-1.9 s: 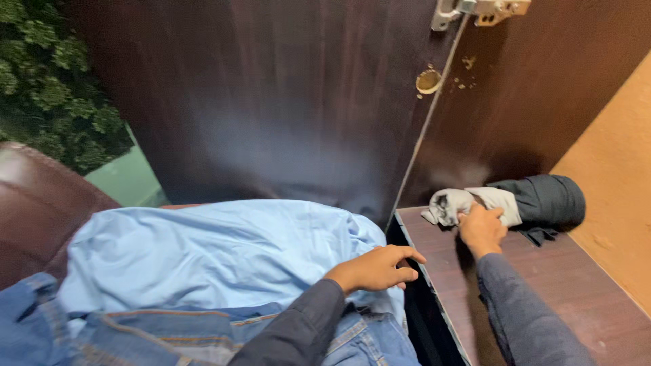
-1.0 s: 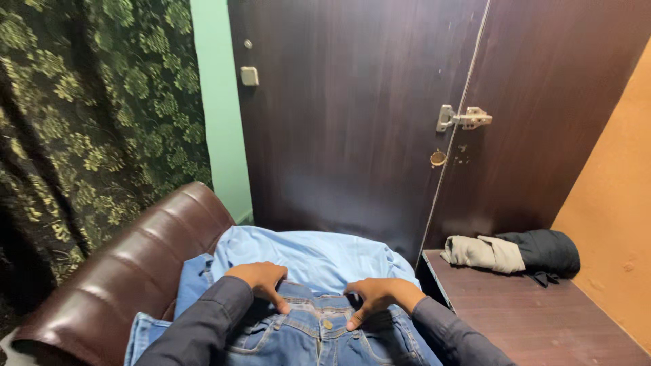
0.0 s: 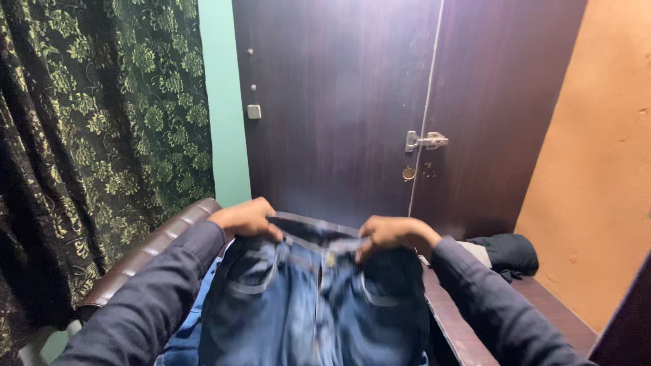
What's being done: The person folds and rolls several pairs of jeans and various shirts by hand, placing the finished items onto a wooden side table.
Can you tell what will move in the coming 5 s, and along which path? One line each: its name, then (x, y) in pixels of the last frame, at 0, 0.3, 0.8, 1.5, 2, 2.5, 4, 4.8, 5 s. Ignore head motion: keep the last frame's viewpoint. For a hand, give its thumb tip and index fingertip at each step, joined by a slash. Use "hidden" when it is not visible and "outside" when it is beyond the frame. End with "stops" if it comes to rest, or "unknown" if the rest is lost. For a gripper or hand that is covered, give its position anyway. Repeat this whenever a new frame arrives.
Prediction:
dark blue jeans: (317, 295) (327, 273) (328, 287) (353, 221) (321, 261) (329, 291) (334, 306) (328, 316) (327, 311)
left hand: (281, 238)/(272, 229) (306, 189)/(296, 188) (322, 207)/(329, 223) (315, 156)/(351, 158) (300, 232)/(313, 239) (303, 251)/(324, 249) (300, 258)/(313, 252) (302, 262)/(301, 267) (300, 254)/(303, 257)
right hand: (361, 259)/(365, 251) (346, 188)/(351, 196) (335, 215)/(340, 222) (345, 145)/(340, 147) (315, 235)/(340, 211) (319, 264)/(325, 261) (346, 277)/(332, 282) (318, 314)/(332, 287) (327, 297)/(335, 276)

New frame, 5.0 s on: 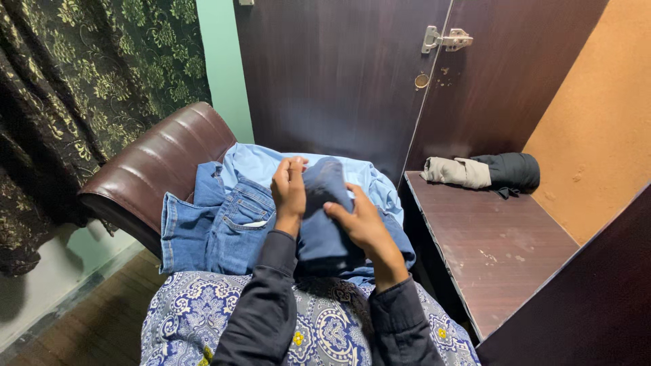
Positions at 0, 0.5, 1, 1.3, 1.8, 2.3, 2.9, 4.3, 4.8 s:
dark blue jeans: (325, 219) (336, 199) (334, 219) (338, 218) (368, 196) (321, 217) (333, 194) (333, 205) (359, 214)
left hand: (299, 160)/(302, 164) (296, 160)/(313, 146) (307, 164)/(302, 173) (325, 164)/(317, 164) (325, 165)/(335, 162) (301, 164)/(295, 167) (296, 159)/(326, 161) (299, 181)/(335, 168) (327, 179)/(347, 185)
right hand: (326, 206)/(336, 185) (344, 184)/(330, 187) (353, 188)/(359, 207) (346, 205)/(357, 189) (385, 187)/(366, 183) (340, 193)/(337, 195) (366, 185)/(348, 181) (367, 193)/(369, 193) (400, 197)/(372, 201)

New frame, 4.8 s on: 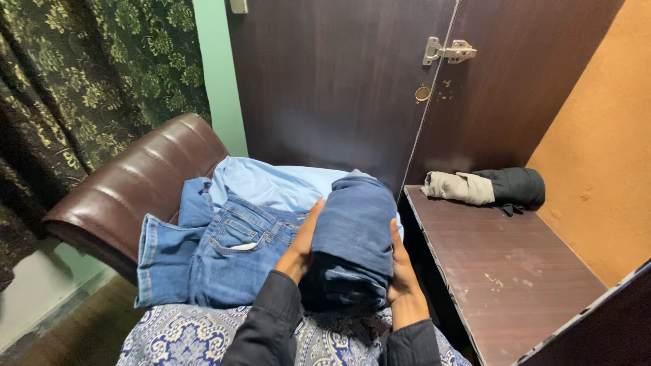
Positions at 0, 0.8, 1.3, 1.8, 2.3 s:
dark blue jeans: (353, 239) (484, 260) (473, 237) (504, 206) (513, 200)
left hand: (318, 201)/(340, 206) (449, 266)/(456, 235) (433, 252)/(442, 219) (357, 212)/(355, 198) (356, 218)/(354, 212)
right hand: (397, 223)/(367, 224) (491, 259)/(523, 273) (445, 242)/(483, 227) (486, 211)/(522, 197) (500, 207)/(534, 192)

